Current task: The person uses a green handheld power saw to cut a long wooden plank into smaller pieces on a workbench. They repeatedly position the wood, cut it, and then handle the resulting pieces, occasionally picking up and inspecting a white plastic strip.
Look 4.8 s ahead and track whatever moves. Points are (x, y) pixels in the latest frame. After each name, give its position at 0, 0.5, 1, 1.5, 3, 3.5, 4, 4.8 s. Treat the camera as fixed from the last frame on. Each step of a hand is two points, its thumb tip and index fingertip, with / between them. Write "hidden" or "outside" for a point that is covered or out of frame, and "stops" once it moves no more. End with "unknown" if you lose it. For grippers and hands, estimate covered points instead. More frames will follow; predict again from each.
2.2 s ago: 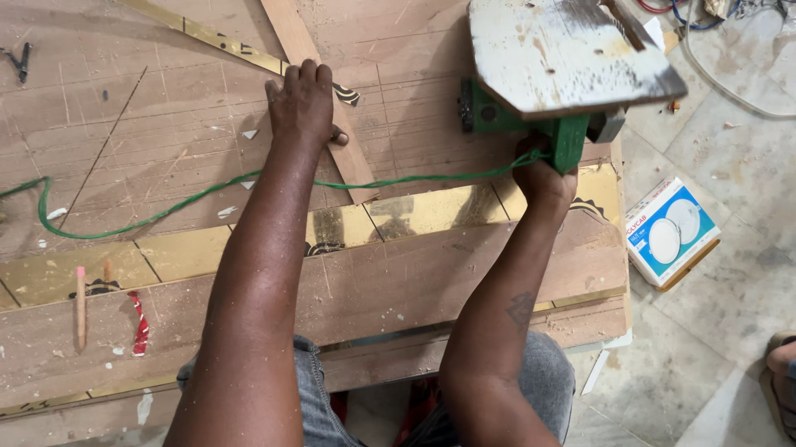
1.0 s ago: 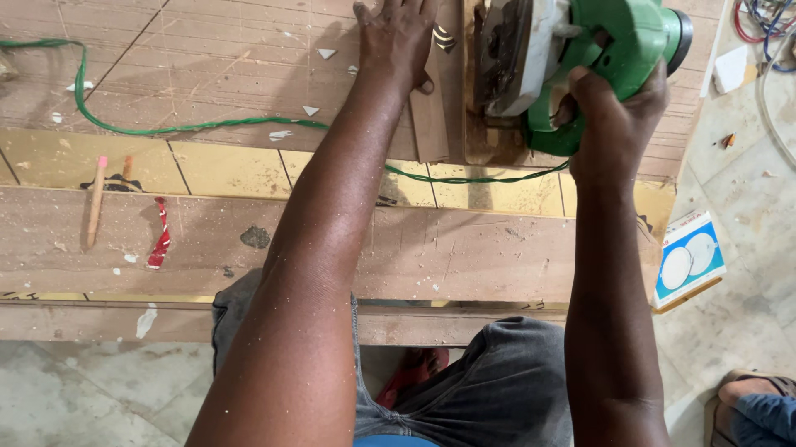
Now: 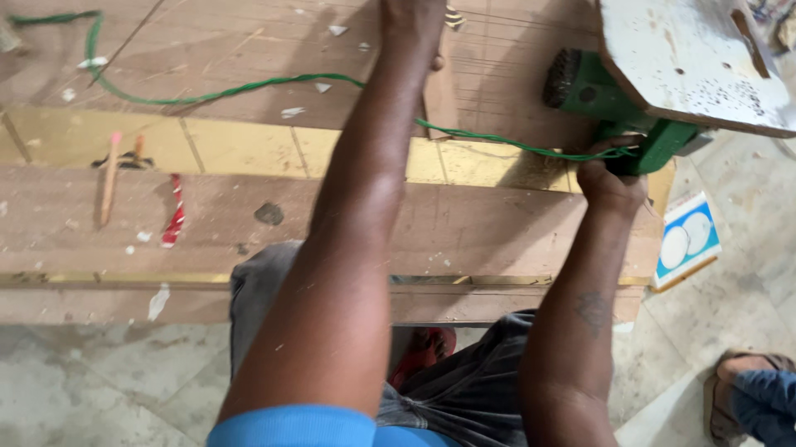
green power saw with white base plate: (665, 81) (627, 116) stops
pencil with pink end: (109, 179) (109, 179) (228, 169) hidden hidden hidden hidden hidden
short narrow wooden plank: (439, 68) (443, 34) (443, 34) (443, 34) (434, 51) (428, 57) (437, 53) (432, 117)
left hand: (465, 71)/outside (283, 69)/(254, 29) (215, 166)/(215, 159) (240, 204)/(229, 190) (428, 69)/(423, 3) unknown
right hand: (633, 138)/(634, 127) (506, 176)/(504, 183) (240, 225)/(252, 213) unknown

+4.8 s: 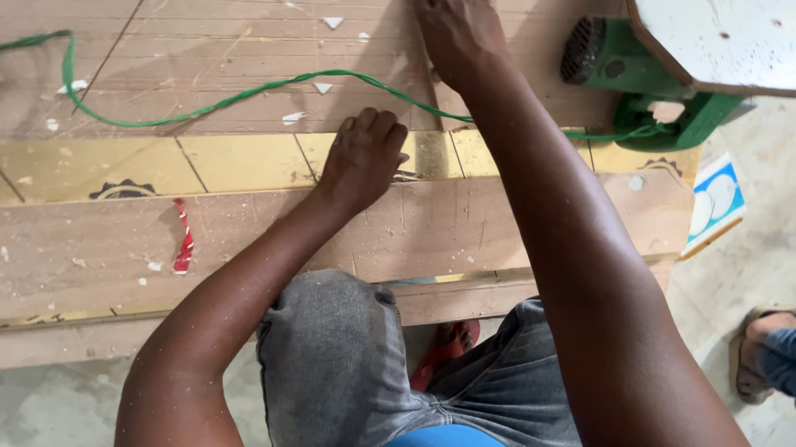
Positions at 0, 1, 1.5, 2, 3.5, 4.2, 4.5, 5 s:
green twisted power cord: (267, 87) (267, 87) (267, 87) (267, 87) (267, 87) (267, 87) (267, 87) (255, 66)
short narrow wooden plank: (445, 81) (437, 74) (426, 51) (417, 31) (372, 31) (443, 16) (508, 18) (571, 14)
left hand: (403, 159)/(397, 138) (407, 146)/(400, 124) (376, 177)/(371, 144) (184, 146)/(162, 133) (196, 128)/(186, 118) (426, 92)/(418, 34) (328, 84)/(327, 47) (241, 102)/(243, 60)
right hand: (430, 58)/(430, 17) (423, 24)/(425, 18) unknown

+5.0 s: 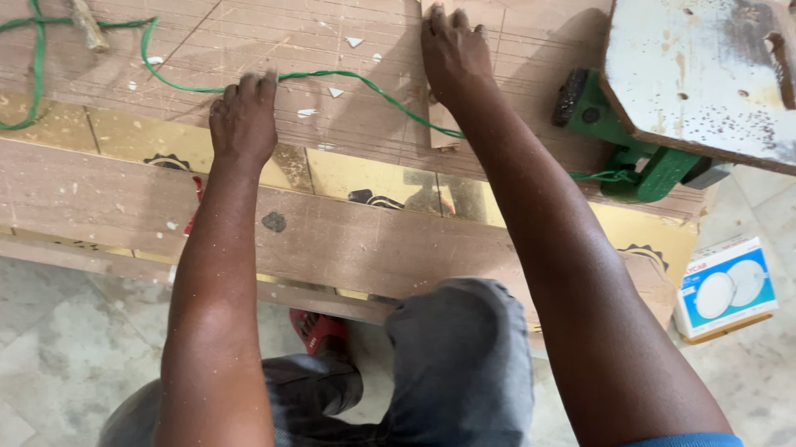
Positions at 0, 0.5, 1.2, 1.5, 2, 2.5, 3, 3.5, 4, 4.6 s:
green twisted power cord: (276, 78) (252, 140) (279, 249) (283, 314) (251, 248) (327, 238) stops
short narrow wooden plank: (438, 62) (434, 42) (435, 36) (434, 39) (433, 34) (453, 46) (459, 16) (463, 20) (459, 26) (445, 40)
left hand: (259, 105)/(267, 72) (247, 154)/(251, 137) (273, 259)/(281, 241) (273, 326)/(283, 319) (244, 293)/(235, 274) (400, 114)/(403, 37) (437, 52)/outside (452, 35)/(461, 3) (455, 42)/outside (445, 95)/outside
right hand: (436, 97)/(430, 14) (434, 83)/(429, 14) (434, 70)/(425, 5) (433, 87)/(427, 4) (429, 67)/outside (448, 91)/(443, 19) (443, 69)/(451, 27) (454, 65)/(459, 27) (461, 81)/(482, 44) (534, 185)/(522, 212)

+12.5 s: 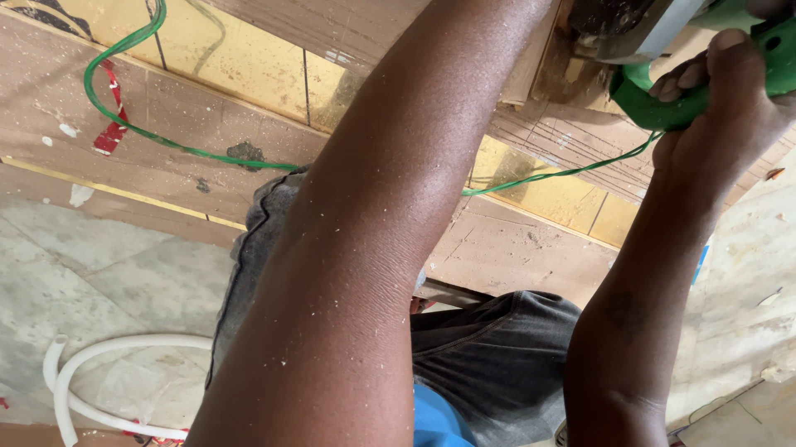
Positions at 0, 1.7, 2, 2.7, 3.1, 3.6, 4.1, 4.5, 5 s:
green power saw with white base plate: (684, 43) (673, 59) (713, 73) (775, 123) (767, 138) (766, 141) (745, 152) stops
right hand: (724, 49)/(727, 40) (693, 88)/(712, 70) outside/(781, 111) (716, 183)/(718, 170) (705, 193)/(710, 187) (709, 192)/(712, 183) (696, 191)/(704, 182) (692, 197)/(700, 192) (696, 195)/(702, 191)

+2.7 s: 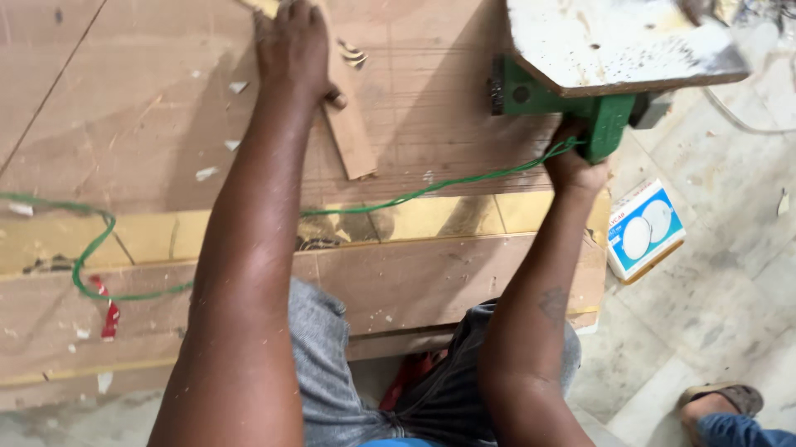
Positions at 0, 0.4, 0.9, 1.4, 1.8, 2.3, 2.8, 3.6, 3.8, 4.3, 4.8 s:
green power saw with white base plate: (603, 62) (604, 75) (602, 77) (599, 91) (603, 92) (606, 92) stops
short narrow wooden plank: (333, 75) (322, 36) (322, 37) (329, 39) (327, 30) (331, 41) (330, 47) stops
left hand: (341, 103)/(307, 9) (347, 93)/outside (345, 96)/outside (348, 99)/outside (346, 88)/outside (352, 99)/outside (341, 91)/outside (335, 79)/outside stops
right hand: (595, 123)/(590, 113) (592, 134)/(592, 128) (591, 132)/(587, 125) (587, 136)/(586, 127) (590, 142)/(590, 135) (591, 139)/(592, 133) (591, 142)/(589, 137) stops

